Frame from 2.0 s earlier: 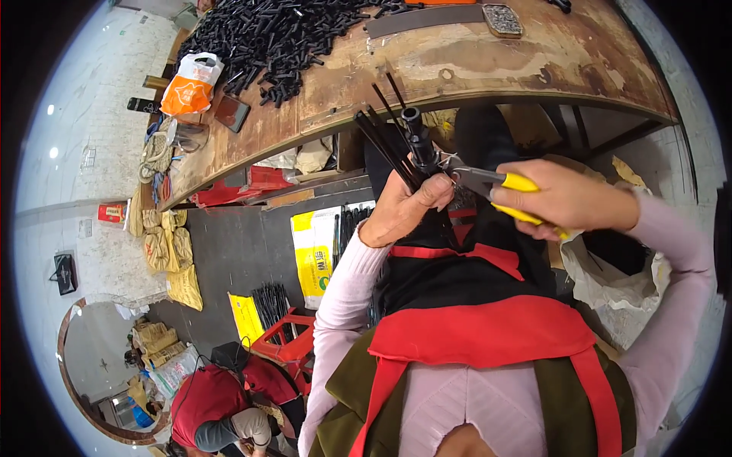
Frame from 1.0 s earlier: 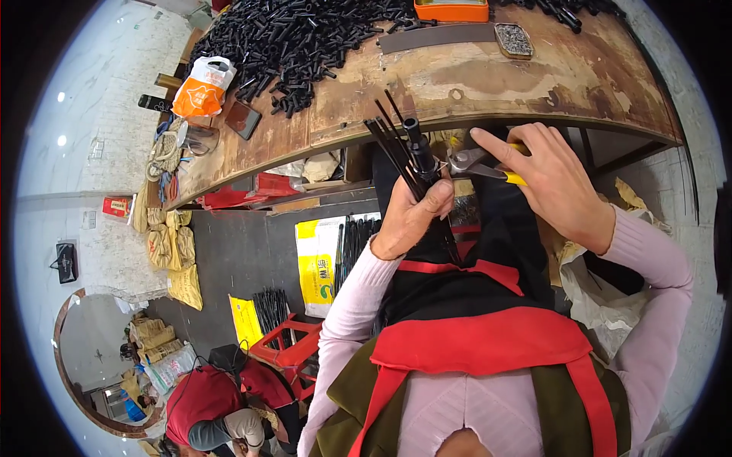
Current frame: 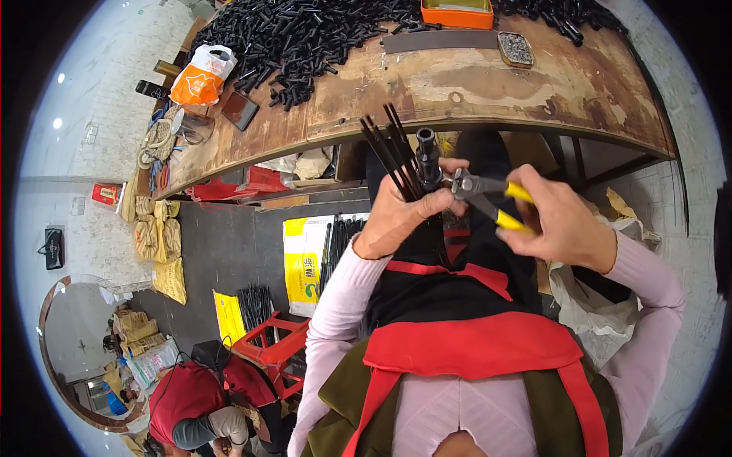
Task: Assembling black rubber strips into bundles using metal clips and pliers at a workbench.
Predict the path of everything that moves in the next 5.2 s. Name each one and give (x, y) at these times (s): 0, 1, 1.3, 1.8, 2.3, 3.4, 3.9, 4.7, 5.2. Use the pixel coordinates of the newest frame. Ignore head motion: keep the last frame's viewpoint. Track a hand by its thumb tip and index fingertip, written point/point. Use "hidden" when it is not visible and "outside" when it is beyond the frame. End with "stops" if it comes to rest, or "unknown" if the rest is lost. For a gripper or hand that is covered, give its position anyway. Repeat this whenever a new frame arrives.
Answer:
yellow-handled pliers: (499, 199) (494, 182) (500, 215) (488, 199) (479, 200) (541, 26) (514, 113) (517, 182) (515, 178)
bundle of thin black ribs: (412, 183) (408, 178) (415, 183) (416, 179) (410, 178) (420, 172) (412, 196) (424, 201) (420, 197)
left hand: (455, 196)/(461, 163) (453, 195)/(461, 166) (455, 202)/(464, 176) (453, 189)/(453, 178) (442, 187)/(442, 163) (447, 163)/(451, 152) (448, 195)/(453, 175) (419, 190)/(462, 164) (420, 183)/(460, 162)
right hand: (515, 240)/(510, 202) (514, 216)/(512, 183) (518, 252)/(507, 226) (499, 217)/(495, 200) (475, 216)/(485, 202) (522, 32)/(518, 35) (477, 147)/(470, 142) (463, 196)/(468, 179) (461, 191)/(468, 173)

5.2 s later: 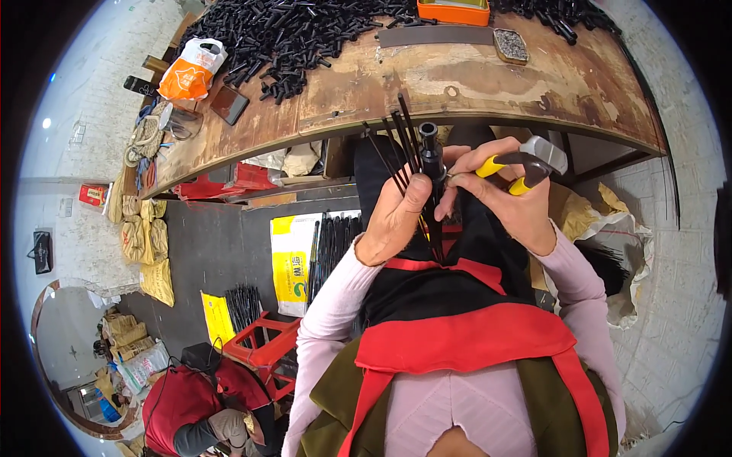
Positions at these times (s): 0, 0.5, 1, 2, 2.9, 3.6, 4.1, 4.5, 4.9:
yellow-handled pliers: (517, 169) (492, 161) (494, 193) (496, 168) (521, 90) stops
bundle of thin black ribs: (421, 189) (415, 188) (414, 180) (415, 169) (537, 162) (471, 200) (465, 200) (460, 199) (475, 203)
left hand: (423, 173)/(459, 154) (417, 166)/(453, 144) (410, 161)/(450, 166) (412, 142)/(449, 153) (363, 146)/(383, 137) (472, 180)/(469, 163) (476, 189)/(461, 179) (479, 192)/(457, 176) (477, 194)/(476, 185)
right hand: (462, 182)/(469, 164) (457, 172)/(459, 154) (493, 207)/(483, 198) (499, 182)/(503, 174) (612, 191)/(630, 158) (483, 183)/(489, 167) (481, 193)/(498, 174) (489, 187)/(505, 169) (498, 191)/(512, 173)

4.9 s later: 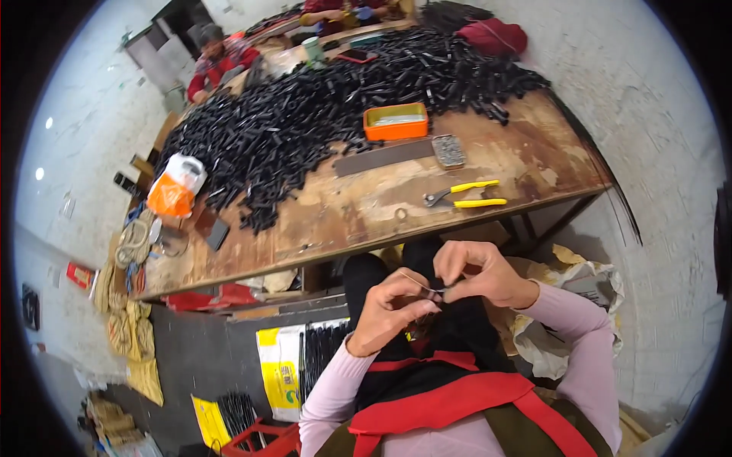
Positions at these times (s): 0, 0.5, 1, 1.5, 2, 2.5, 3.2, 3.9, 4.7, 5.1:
bundle of thin black ribs: (428, 314) (426, 283) (422, 276) (433, 285) (432, 308) (449, 302) (484, 279) (386, 299) (358, 309) (364, 277)
black plastic cap: hidden hidden hidden (456, 225) (461, 252) (479, 248) (504, 236) (355, 253) (313, 269) (350, 247)
left hand: (430, 305)/(428, 297) (427, 271)/(430, 264) (434, 255)/(436, 249) (452, 264)/(455, 236) (453, 278)/(457, 257) (465, 273)/(466, 258) (495, 260)/(489, 243) (375, 269)/(349, 240) (327, 272)/(326, 246) (367, 253)/(370, 236)
right hand: (444, 301)/(453, 285) (458, 118)/(458, 115) (452, 142)/(446, 138) (467, 223)/(457, 214) (474, 248)/(469, 242) (486, 262)/(490, 245) (507, 253)/(513, 234) (390, 294)/(387, 289) (364, 293)/(364, 290) (468, 219)/(467, 204)

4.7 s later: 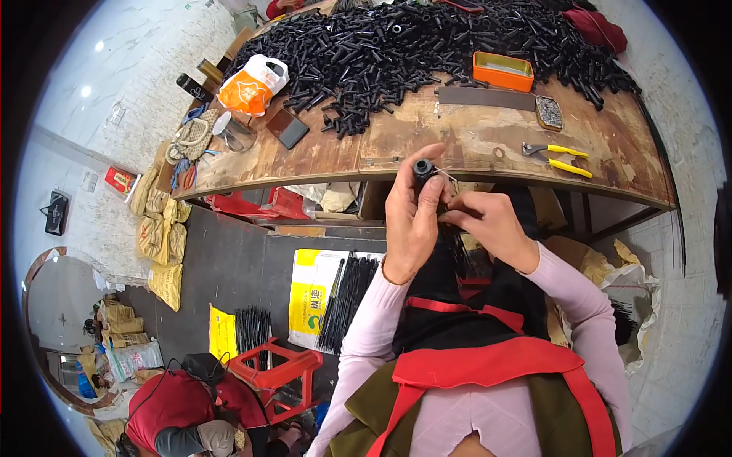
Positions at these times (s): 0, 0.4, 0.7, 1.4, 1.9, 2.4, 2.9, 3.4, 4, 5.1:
yellow-handled pliers: (556, 155) (556, 155) (548, 153) (539, 212) (542, 232) (555, 238) (568, 250) (572, 253) (549, 235) (540, 113)
bundle of thin black ribs: (450, 228) (468, 195) (499, 204) (494, 249) (484, 260) (503, 260) (518, 256) (521, 253) (499, 250) (488, 220)
black plastic cap: (423, 170) (460, 161) (492, 163) (493, 207) (486, 225) (503, 223) (519, 218) (523, 214) (500, 210) (484, 188)
left hand: (441, 176)/(440, 152) (476, 172)/(481, 158) (510, 174)/(502, 162) (517, 220)/(516, 189) (512, 240)/(511, 204) (528, 241)/(528, 209) (542, 234)/(539, 213) (542, 230)/(541, 206) (515, 223)/(508, 217) (499, 192)/(502, 188)
right hand: (453, 217)/(453, 214) (558, 179)/(560, 165) (551, 167)/(552, 146) (545, 216)/(535, 179) (549, 230)/(544, 206) (564, 253)/(563, 219) (571, 273)/(565, 246) (574, 286)/(557, 276) (552, 252)/(549, 248) (557, 121)/(552, 114)

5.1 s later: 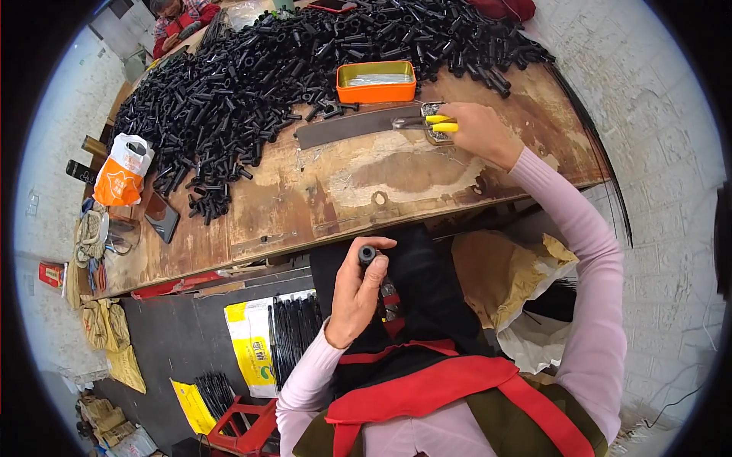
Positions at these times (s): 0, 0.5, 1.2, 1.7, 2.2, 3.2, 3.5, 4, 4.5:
yellow-handled pliers: (430, 122) (477, 105) (503, 264) (512, 306) (509, 302) (476, 329) (470, 325) (470, 318) (511, 133)
bundle of thin black ribs: (379, 291) (385, 334) (398, 349) (417, 357) (416, 351) (402, 345) (392, 346) (398, 341) hidden
black plastic cap: (367, 254) (382, 302) (401, 309) (427, 318) (426, 312) (408, 305) (394, 309) (398, 305) hidden
left hand: (385, 256)/(390, 245) (394, 313)/(401, 272) (401, 324)/(421, 274) (429, 337)/(450, 285) (427, 326)/(447, 282) (404, 326)/(420, 305) (387, 321)/(410, 305) (389, 309)/(412, 299) unknown
right hand: (453, 126)/(445, 118) (452, 122)/(448, 121) (447, 295)/(454, 285) (451, 316)/(463, 308) (450, 316)/(459, 307) (476, 336)/(450, 317) (463, 334)/(471, 336) (467, 330)/(465, 324) (515, 139)/(517, 122)

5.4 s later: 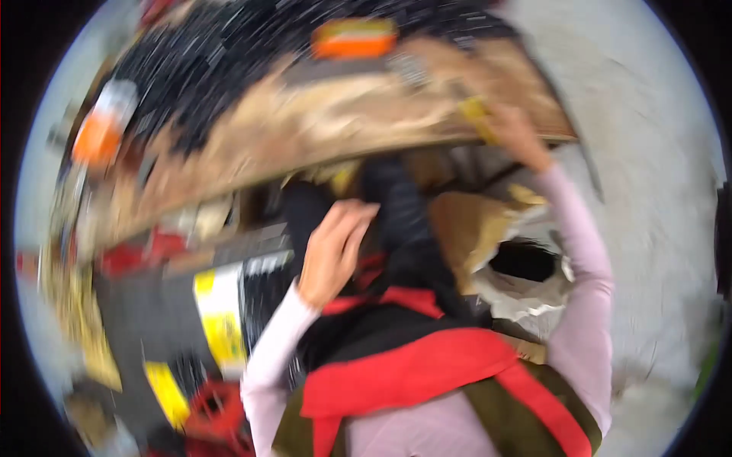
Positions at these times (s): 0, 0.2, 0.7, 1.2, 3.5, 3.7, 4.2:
bunch of loose thin black ribs: (563, 112) (563, 112) (563, 112) (568, 113) (504, 84) (499, 97) (492, 94)
left hand: (362, 224)/(372, 211) (426, 234)/(438, 225) (410, 240)/(420, 234) (460, 252)/(470, 246) (474, 113)/(478, 130) (468, 101)/(472, 119) (487, 122)/(489, 130)
right hand: (485, 124)/(482, 112) (488, 115)/(484, 107) (561, 135)/(571, 129) (581, 154)/(583, 147) (519, 232)/(520, 234) (520, 228)/(521, 229) (573, 234)/(576, 227)

